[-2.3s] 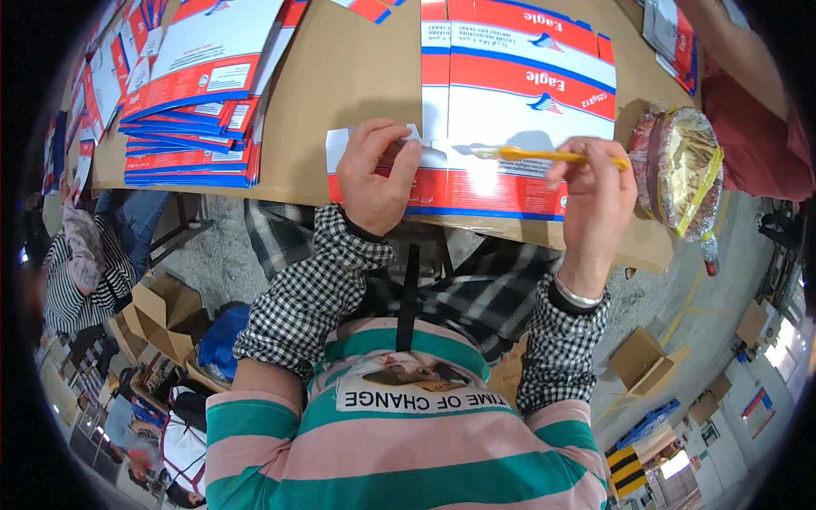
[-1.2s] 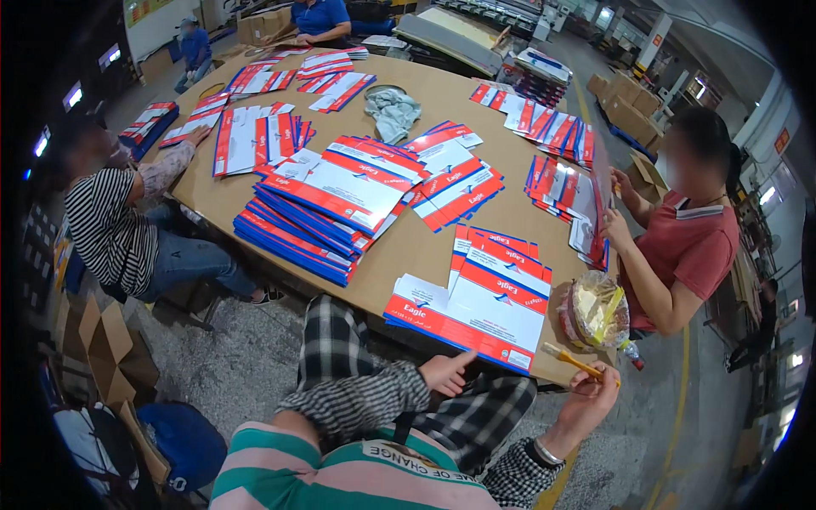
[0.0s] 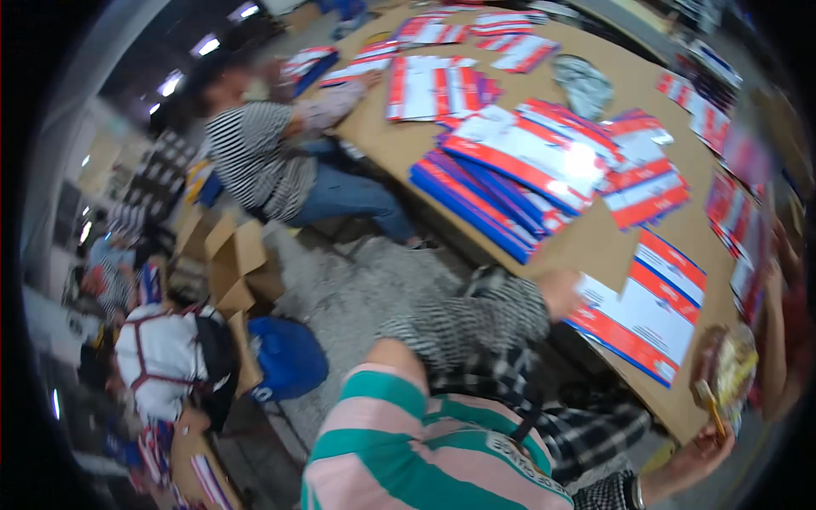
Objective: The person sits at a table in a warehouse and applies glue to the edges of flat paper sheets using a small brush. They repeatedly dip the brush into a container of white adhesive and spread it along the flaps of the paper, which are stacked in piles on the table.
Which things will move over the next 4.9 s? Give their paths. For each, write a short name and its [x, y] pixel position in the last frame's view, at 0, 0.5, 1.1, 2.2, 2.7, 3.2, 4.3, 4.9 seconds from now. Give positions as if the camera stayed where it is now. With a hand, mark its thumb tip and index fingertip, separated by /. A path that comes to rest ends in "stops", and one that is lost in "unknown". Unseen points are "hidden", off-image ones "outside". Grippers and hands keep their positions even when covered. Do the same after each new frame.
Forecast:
yellow glue brush: [714, 413] [702, 421] [678, 397] [638, 337] [632, 336] [634, 338] [636, 334] [637, 325]
flat Eagle carton sheet: [650, 310] [643, 312] [651, 319] [645, 325] stops
left hand: [578, 299]/[578, 284] [583, 332]/[591, 283] [594, 308]/[594, 283] [585, 301]/[586, 295] stops
right hand: [729, 437]/[727, 420] [722, 443]/[717, 434] [703, 409]/[698, 403] [656, 343]/[649, 339] [651, 337]/[643, 336] [651, 338]/[646, 335] [648, 334]/[645, 333] [656, 322]/[647, 323]

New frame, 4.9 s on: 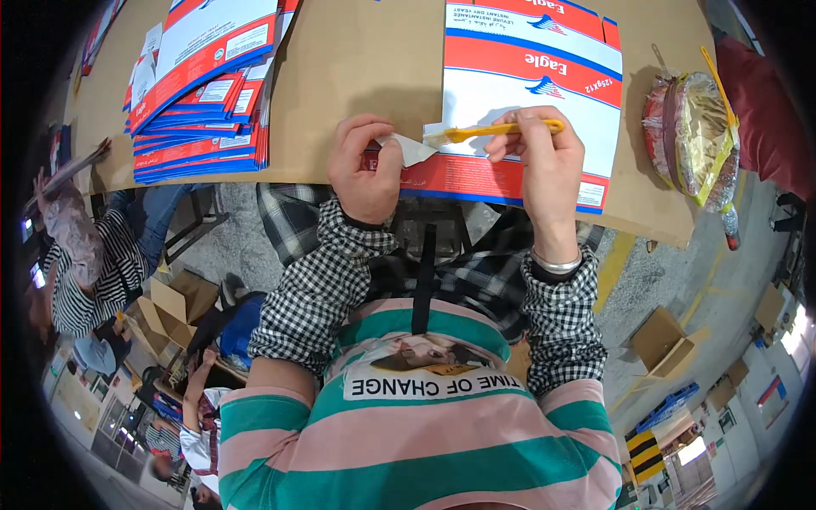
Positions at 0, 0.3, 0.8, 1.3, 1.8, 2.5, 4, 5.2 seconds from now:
yellow glue brush: [495, 130] [493, 131] [492, 130] [494, 131] [491, 118] [556, 125] [672, 339] [727, 247]
flat Eagle carton sheet: [520, 115] [520, 113] [520, 111] [520, 112] [519, 110] [521, 118] [164, 33] [197, 12]
left hand: [390, 140]/[387, 131] [389, 141]/[386, 132] [390, 141]/[387, 132] [388, 142]/[387, 132] [390, 141]/[389, 131] [400, 127]/[396, 119] [155, 101]/[174, 90] [272, 186]/[270, 184]
right hand: [531, 110]/[515, 118] [528, 110]/[512, 116] [516, 109]/[504, 116] [523, 106]/[510, 114] [515, 99]/[504, 107] [601, 112]/[582, 112] [718, 359]/[707, 342] [727, 255]/[732, 248]

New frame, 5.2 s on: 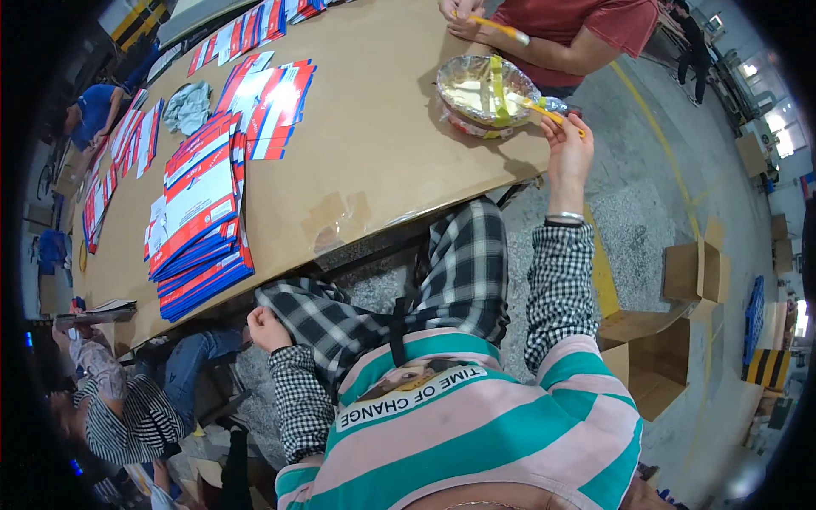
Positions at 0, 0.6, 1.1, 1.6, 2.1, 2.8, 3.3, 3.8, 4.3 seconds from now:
left hand: [265, 308]/[263, 308] [270, 316]/[267, 317] [274, 340]/[271, 340] [274, 341]/[273, 341] [273, 319]/[270, 318] [277, 307]/[280, 310] [306, 322]/[311, 324] [319, 487]/[326, 481] outside
right hand: [566, 119]/[570, 115] [561, 115]/[558, 119] [569, 118]/[556, 119] [500, 152]/[494, 154] [315, 159]/[315, 160] [323, 153]/[327, 157] [271, 256]/[276, 254] [250, 431]/[250, 426] outside

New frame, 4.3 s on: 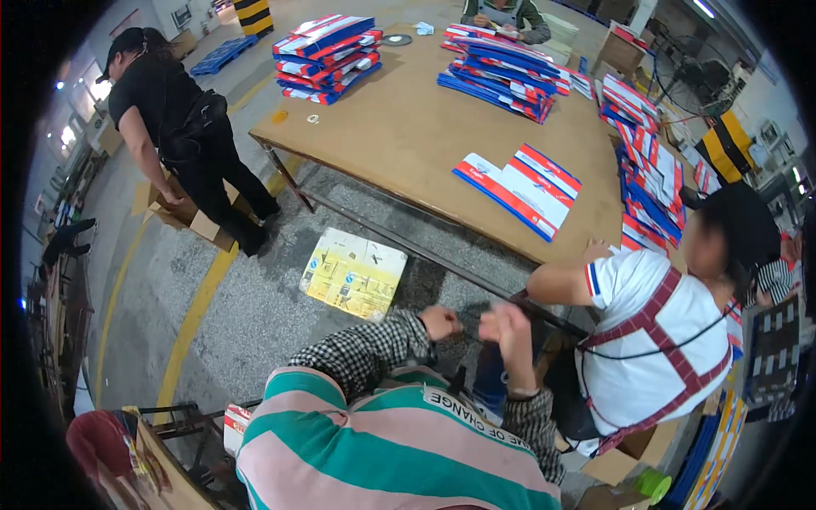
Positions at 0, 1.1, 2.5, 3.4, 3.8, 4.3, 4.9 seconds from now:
thick stack of flat Eagle cartons: [504, 64] [506, 66] [506, 71] [688, 84] hidden hidden hidden
left hand: [457, 324]/[453, 325] [475, 47]/[472, 57] [440, 93]/[447, 97] [584, 43]/[590, 42] unknown
right hand: [502, 308]/[493, 310] [551, 71]/[545, 83] [541, 59]/[546, 68] [726, 38]/[726, 41] unknown

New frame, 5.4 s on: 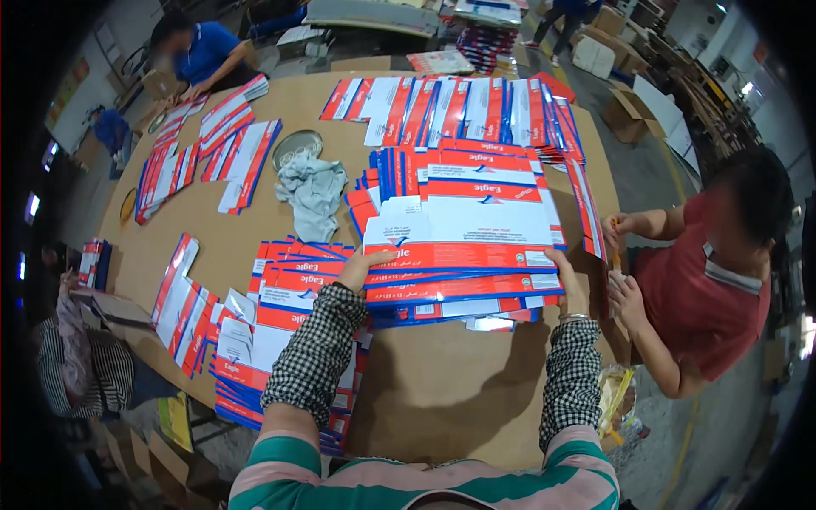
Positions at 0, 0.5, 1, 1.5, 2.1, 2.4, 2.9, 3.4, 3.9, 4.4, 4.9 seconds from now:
flat Eagle carton sheet: [288, 329] [288, 329] [288, 329] [288, 329] [288, 329] [288, 329] [288, 329] [288, 329] [288, 329] [294, 356] [301, 344]
thick stack of flat Eagle cartons: [465, 229] [453, 236] [439, 264] stops
bundle of flat Eagle cartons: [287, 342] [287, 342] [287, 342] [287, 342] [287, 342] [287, 342] [287, 342] [287, 342] [287, 342] [287, 342] [302, 354]
left hand: [393, 255]/[393, 243] [397, 254]/[392, 250] [334, 382]/[319, 364] [291, 484]/[283, 474] outside outside outside/[386, 504] [356, 502]/[351, 491] [207, 379]/[198, 371] [223, 376]/[211, 371] [215, 345]/[215, 334]
right hand: [548, 250]/[537, 250] [547, 260]/[540, 248] [466, 348]/[467, 336] [449, 478]/[449, 466] [432, 471]/[436, 458] [431, 471]/[437, 459] [433, 474]/[436, 462] [422, 464]/[424, 451] [353, 407]/[363, 388] [336, 405]/[348, 394] [337, 399]/[347, 405]

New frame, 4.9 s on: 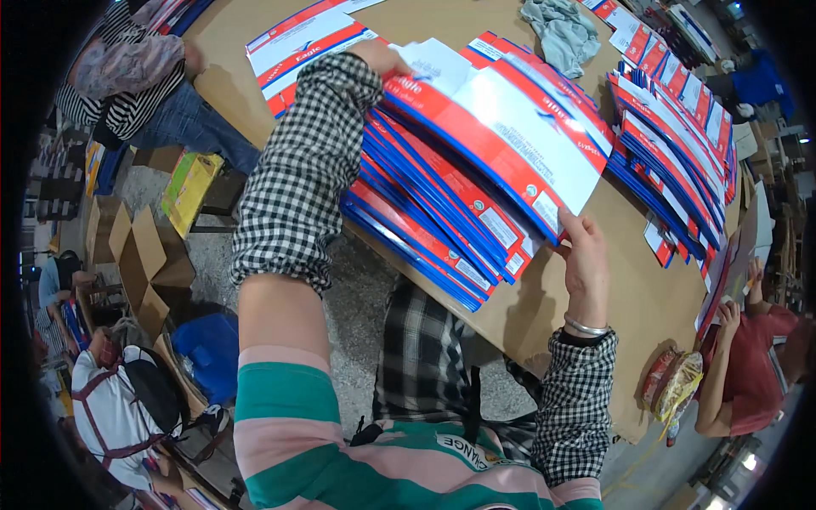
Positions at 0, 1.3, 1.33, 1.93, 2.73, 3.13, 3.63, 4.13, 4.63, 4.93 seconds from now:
flat Eagle carton sheet: [516, 130] [512, 98] [510, 97] [550, 70] [506, 99] [506, 134] [481, 156] [489, 146] [471, 149] [458, 136]
bundle of flat Eagle cartons: [507, 142] [500, 114] [499, 113] [526, 91] [493, 120] [492, 148] [468, 169] [476, 161] [458, 163] [444, 150]
left hand: [401, 70]/[402, 62] [410, 59]/[394, 46] [406, 57]/[390, 48] [380, 12]/[385, 11] [391, 48]/[377, 49] [407, 81]/[385, 77] [371, 103]/[355, 100] [383, 104]/[373, 94] [350, 109]/[340, 120] [329, 90]/[340, 109]
right hand: [566, 208]/[566, 222] [568, 166]/[585, 163] [568, 161]/[586, 159] [624, 118]/[626, 115] [565, 167]/[572, 159] [550, 208]/[559, 203] [528, 228]/[521, 234] [535, 215]/[521, 212] [516, 208]/[501, 206] [510, 194]/[496, 197]

